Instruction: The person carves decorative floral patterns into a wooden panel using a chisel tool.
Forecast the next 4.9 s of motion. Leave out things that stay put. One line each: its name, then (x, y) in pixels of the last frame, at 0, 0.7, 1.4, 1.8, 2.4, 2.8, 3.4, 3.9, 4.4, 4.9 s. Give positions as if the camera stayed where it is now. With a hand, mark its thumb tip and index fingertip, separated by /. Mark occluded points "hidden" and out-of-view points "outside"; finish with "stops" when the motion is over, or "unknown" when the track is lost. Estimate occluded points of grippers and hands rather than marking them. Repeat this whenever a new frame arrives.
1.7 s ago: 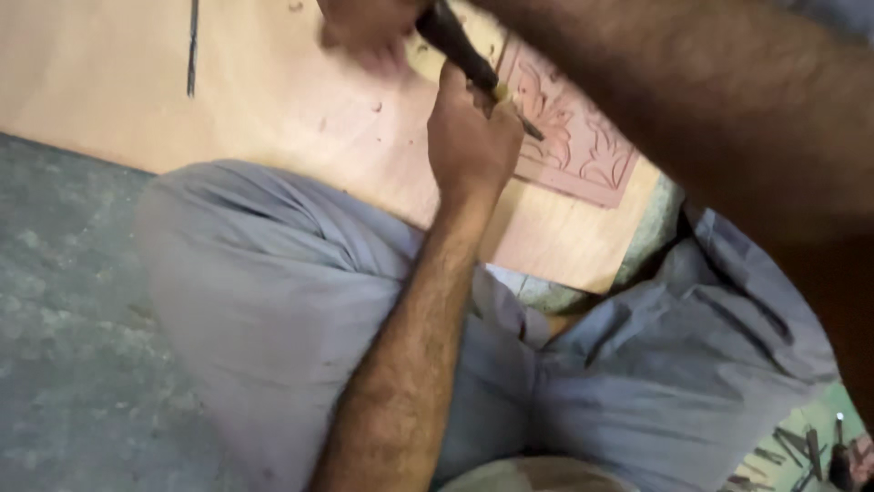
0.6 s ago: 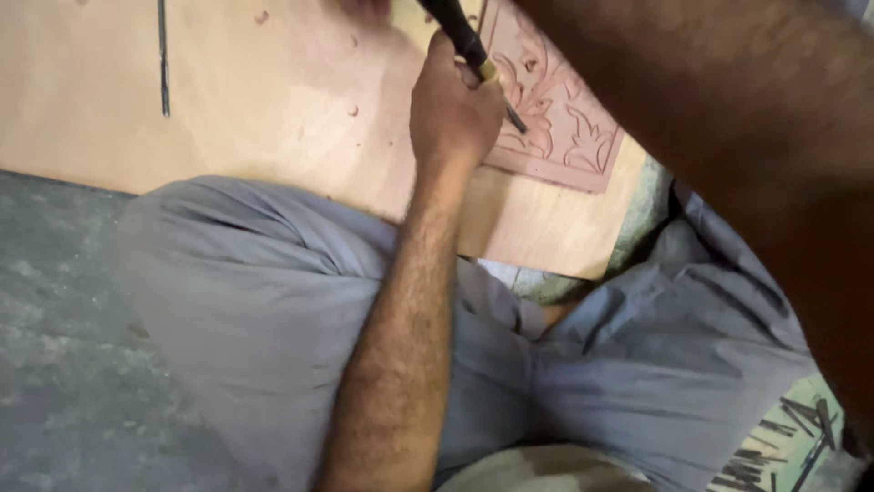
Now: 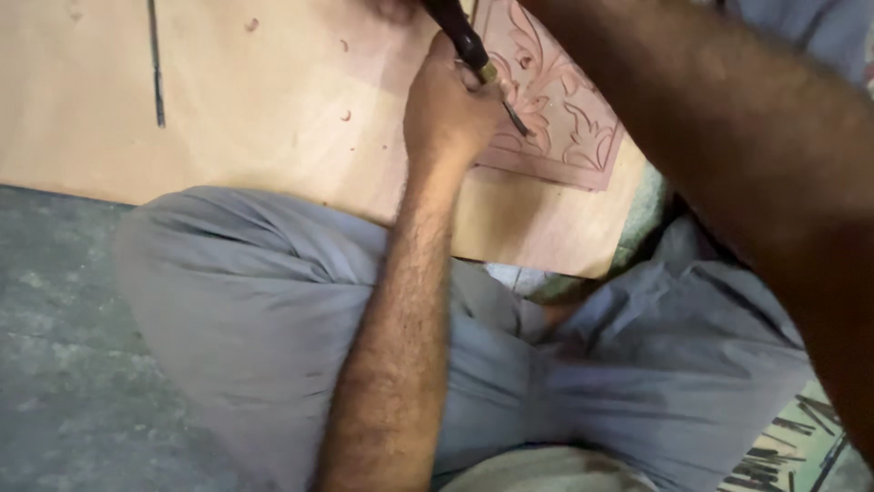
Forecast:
black-handled carving chisel: (478, 63) (487, 72) (479, 74) (467, 66) (473, 58) (462, 59) (470, 63) (473, 77) (556, 122) (631, 163)
left hand: (493, 83)/(474, 48) (492, 90)/(466, 56) (490, 84)/(471, 42) (499, 86)/(467, 56) (484, 76)/(463, 21) (488, 91)/(453, 61) (495, 95)/(459, 66) (501, 95)/(459, 64) (481, 124)/(469, 93) (544, 193)/(530, 136)
right hand: (394, 13)/(421, 47) (441, 22)/(444, 54) unknown

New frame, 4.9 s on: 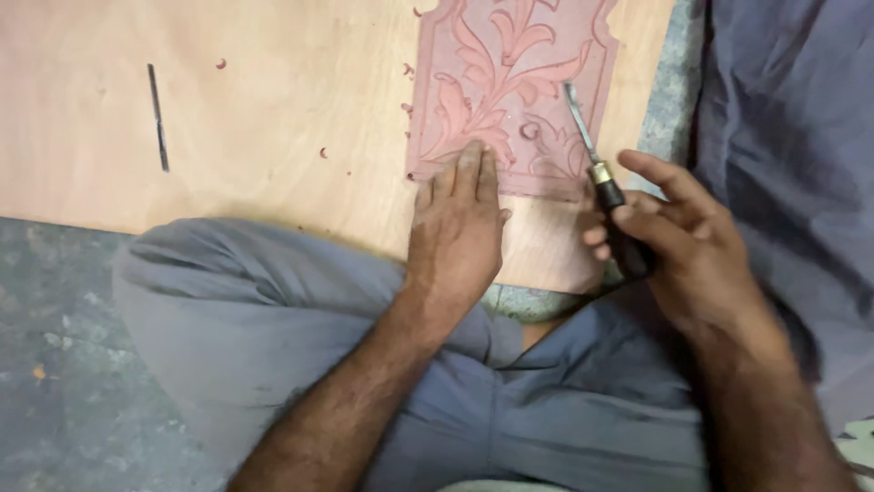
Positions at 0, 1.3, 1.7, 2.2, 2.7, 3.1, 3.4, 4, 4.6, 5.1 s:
black-handled carving chisel: (604, 180) (554, 235) (553, 236) (553, 221) (560, 227) (549, 218) (558, 219) (551, 220) (544, 223) (572, 208)
left hand: (506, 212)/(488, 151) (524, 195)/(528, 207) (525, 198)/(526, 207) (521, 193)/(522, 199) (526, 196)/(529, 202) (517, 189)/(520, 197) (525, 191)/(526, 201) (525, 195)/(526, 203) (515, 197)/(517, 204) (494, 196)/(490, 161)
right hand: (638, 206)/(631, 163) (546, 252)/(539, 204) (550, 249)/(539, 217) (547, 233)/(536, 201) (559, 237)/(546, 214) (545, 226)/(534, 198) (553, 229)/(541, 205) (545, 228)/(535, 200) (537, 230)/(527, 206) (570, 216)/(558, 188)

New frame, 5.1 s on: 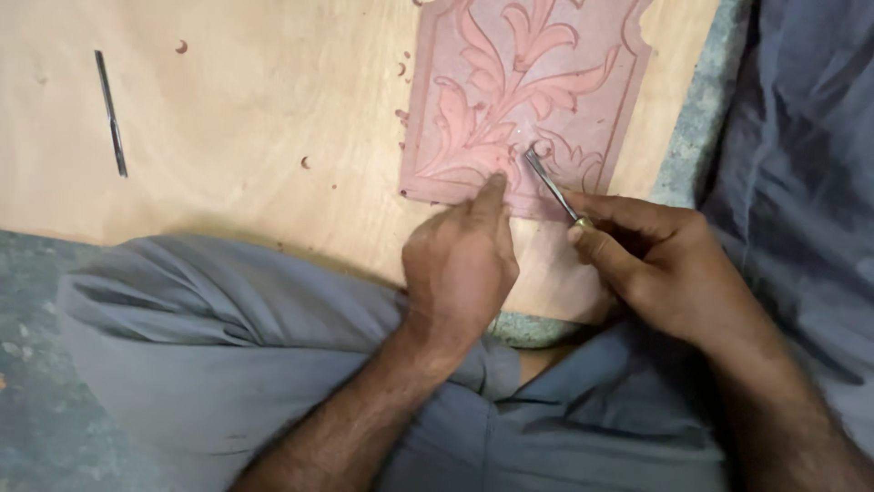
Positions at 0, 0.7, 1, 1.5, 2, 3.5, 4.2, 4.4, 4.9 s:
black-handled carving chisel: (584, 227) (475, 82) (414, 90) (402, 95) (405, 108) (419, 103) (609, 232) (616, 218) (570, 239)
left hand: (501, 212)/(498, 175) (478, 130)/(464, 57) (455, 111)/(434, 75) (447, 125)/(428, 80) (440, 136)/(432, 122) (459, 131)/(440, 99) (515, 232)/(524, 171) (518, 234)/(517, 181) (537, 207)/(545, 219)
right hand: (582, 237)/(571, 203) (447, 36)/(450, 44) (407, 79)/(386, 56) (384, 101)/(381, 91) (391, 121)/(386, 95) (401, 111)/(406, 90) (595, 255)/(594, 221) (611, 231)/(607, 210) (574, 256)/(555, 214)

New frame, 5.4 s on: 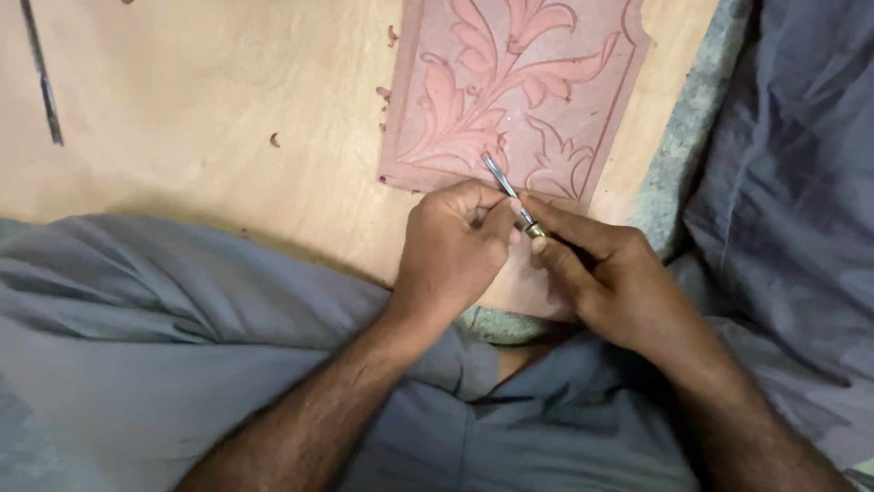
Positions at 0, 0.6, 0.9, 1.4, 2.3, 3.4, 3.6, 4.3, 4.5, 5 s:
black-handled carving chisel: (538, 236) (536, 240) (547, 247) (538, 238) (546, 241) (552, 204) (572, 208) (543, 228) (555, 205) (565, 215)
left hand: (511, 206)/(518, 216) (514, 210)/(520, 226) (515, 215)/(518, 229) (503, 212)/(507, 208) (513, 308)/(517, 185) (492, 286)/(503, 173) (476, 261)/(475, 148) (497, 315)/(509, 185) (503, 278)/(502, 165) (498, 239)/(507, 172)
right hand: (540, 251)/(523, 204) (537, 252)/(520, 207) (550, 252)/(523, 211) (551, 242)/(529, 199) (533, 252)/(532, 211) (553, 228)/(553, 184) (566, 223)/(569, 181) (534, 240)/(530, 196) (562, 227)/(557, 182) (559, 230)/(563, 189)

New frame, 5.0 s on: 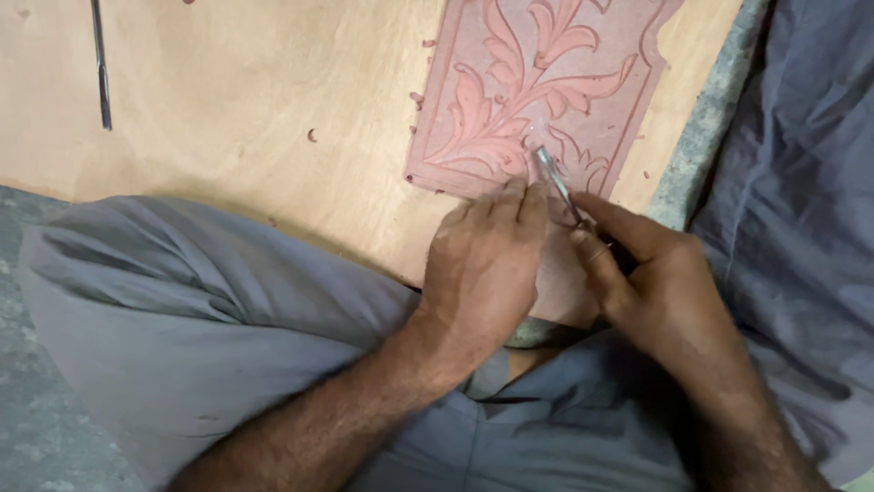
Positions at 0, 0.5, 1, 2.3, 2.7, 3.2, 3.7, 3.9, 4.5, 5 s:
black-handled carving chisel: (583, 225) (560, 238) (604, 176) (558, 240) (568, 244) (565, 243) (547, 229) (559, 241) (548, 229) (554, 239)
left hand: (517, 246)/(530, 180) (513, 295)/(534, 199) (501, 271)/(520, 175) (536, 213)/(543, 224) (536, 214)/(541, 220) (536, 217)/(539, 233) (525, 209)/(531, 226) stops
right hand: (578, 239)/(582, 201) (555, 250)/(555, 212) (602, 199)/(603, 158) (561, 255)/(552, 213) (565, 259)/(559, 217) (560, 255)/(549, 214) (550, 247)/(544, 212) (555, 253)/(545, 217) (551, 245)/(542, 210) (552, 245)/(543, 210)

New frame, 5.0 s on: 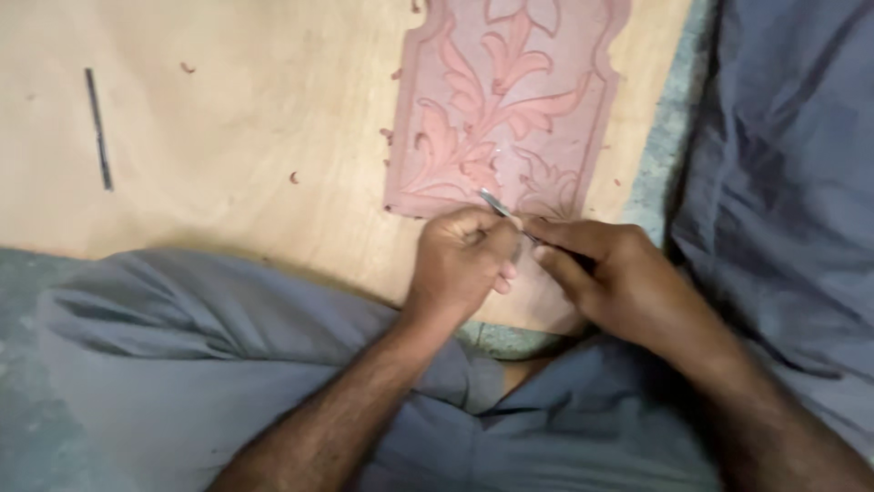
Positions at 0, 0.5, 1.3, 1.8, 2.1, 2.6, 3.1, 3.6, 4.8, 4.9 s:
black-handled carving chisel: (541, 245) (540, 241) (545, 238) (535, 237) (545, 238) (534, 230) (580, 200) (554, 241) (547, 240) (541, 239)
left hand: (510, 220)/(517, 238) (515, 221)/(519, 240) (520, 222)/(525, 238) (514, 215)/(520, 235) (523, 219)/(526, 241) (516, 223)/(519, 240) (510, 269)/(503, 203) (522, 284)/(519, 208) (512, 308)/(521, 214) (524, 314)/(517, 200)
right hand: (538, 251)/(527, 219) (537, 256)/(523, 222) (541, 254)/(527, 221) (543, 251)/(531, 219) (546, 250)/(537, 221) (543, 243)/(533, 211) (577, 211)/(568, 179) (555, 254)/(546, 215) (547, 256)/(537, 223) (546, 255)/(536, 220)

